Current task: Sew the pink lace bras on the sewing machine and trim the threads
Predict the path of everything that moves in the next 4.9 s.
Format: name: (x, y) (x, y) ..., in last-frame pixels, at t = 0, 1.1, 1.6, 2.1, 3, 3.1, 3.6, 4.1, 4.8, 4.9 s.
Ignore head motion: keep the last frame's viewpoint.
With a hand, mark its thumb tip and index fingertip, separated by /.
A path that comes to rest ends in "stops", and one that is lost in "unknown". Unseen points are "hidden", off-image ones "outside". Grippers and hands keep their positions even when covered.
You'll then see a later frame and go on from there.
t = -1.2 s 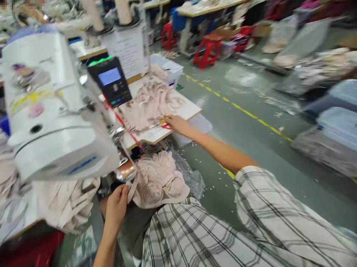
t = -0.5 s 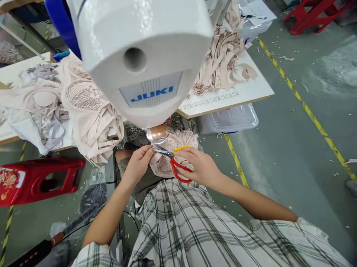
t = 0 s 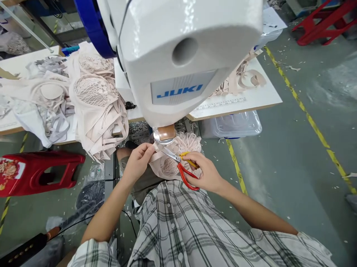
red and yellow scissors: (181, 163) (211, 113) (221, 95) stops
pink lace bra: (170, 162) (174, 165) (181, 171) (182, 148) (181, 143) (180, 143) (181, 143) (178, 143) (173, 145) (173, 145)
left hand: (155, 146)/(156, 154) (147, 150)/(153, 147) (178, 160)/(168, 169) (166, 143)/(166, 135) (163, 136)/(164, 130) (163, 136)/(164, 130) (162, 137)/(164, 131) (158, 137)/(159, 133) (149, 136)/(152, 134) (148, 136)/(151, 134)
right hand: (185, 172)/(181, 159) (208, 116)/(209, 109) (176, 168)/(168, 157) (174, 119)/(176, 120) (167, 112)/(167, 111) (167, 112)/(167, 111) (168, 111)/(167, 111) (167, 111)/(166, 111) (168, 117)/(167, 116) (168, 117)/(166, 116)

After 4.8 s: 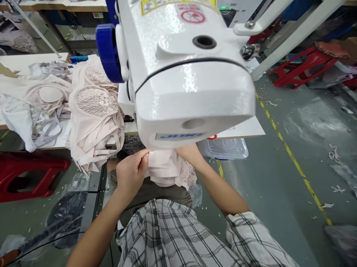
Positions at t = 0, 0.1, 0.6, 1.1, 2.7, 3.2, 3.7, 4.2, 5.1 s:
pink lace bra: (168, 168) (168, 167) (169, 178) (171, 191) (174, 195) (174, 200) (163, 211) (163, 218) (164, 199)
pink bra strap: hidden hidden hidden hidden hidden hidden (219, 95) (178, 190) (176, 161)
left hand: (145, 155)/(149, 153) (144, 155)/(148, 152) (150, 164)/(152, 158) (158, 181)/(159, 185) (144, 186)/(143, 189) (181, 183)/(180, 183) (166, 181)/(162, 185) (180, 197)/(169, 205) (167, 179)/(157, 188)
right hand: (166, 139)/(165, 137) (166, 139)/(164, 137) (174, 160)/(173, 158) (180, 209)/(176, 213) (205, 195)/(204, 197) (189, 159)/(186, 157) (230, 79)/(217, 102) (195, 156)/(192, 169) (171, 180)/(166, 179)

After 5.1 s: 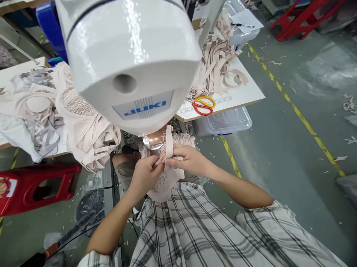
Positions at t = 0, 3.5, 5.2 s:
pink lace bra: (163, 180) (166, 159) (164, 154)
left hand: (164, 162)/(156, 172) (155, 140)/(161, 136) (144, 147)/(142, 142)
right hand: (166, 162)/(162, 162) (155, 117)/(161, 117) (153, 118)/(154, 119)

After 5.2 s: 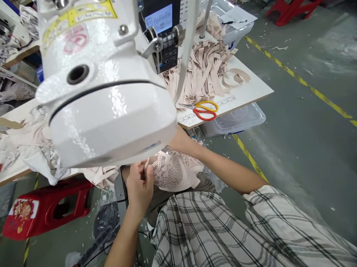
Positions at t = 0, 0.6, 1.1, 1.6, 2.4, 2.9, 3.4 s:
pink lace bra: (170, 172) (178, 167) (180, 167) (181, 165) (177, 165) (174, 166) (172, 167)
left hand: (149, 166)/(146, 160) (170, 169)/(163, 155) (169, 165)/(162, 150) (169, 165)/(163, 150) (165, 167)/(157, 154) unknown

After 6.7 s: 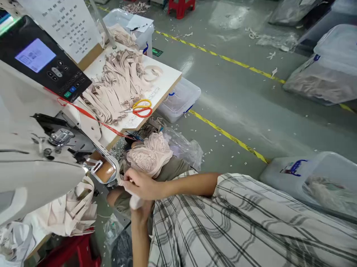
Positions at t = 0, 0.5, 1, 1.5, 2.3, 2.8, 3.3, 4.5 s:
pink lace bra: (135, 197) (122, 204) (117, 205) (111, 204) (115, 205) (113, 204) (113, 199) (121, 195)
right hand: (123, 183)/(125, 181) (131, 193)/(129, 188) (132, 182)/(133, 182) (121, 197)/(117, 198) (131, 199)/(133, 198) (128, 198)/(131, 197) (128, 188)/(128, 187) (126, 186)/(127, 185)

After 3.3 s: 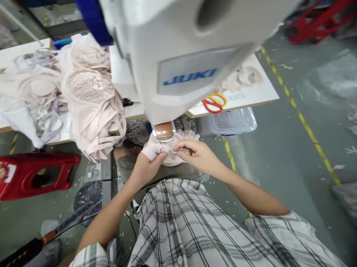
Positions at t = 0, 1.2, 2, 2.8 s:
pink lace bra: (160, 151) (175, 154) (154, 138) (154, 134)
left hand: (168, 152)/(169, 155) (182, 147)/(179, 150) (156, 171)/(144, 133) (167, 150)/(167, 133)
right hand: (179, 153)/(176, 151) (184, 150)/(181, 150) (178, 132)/(179, 136) (179, 124)/(173, 126)

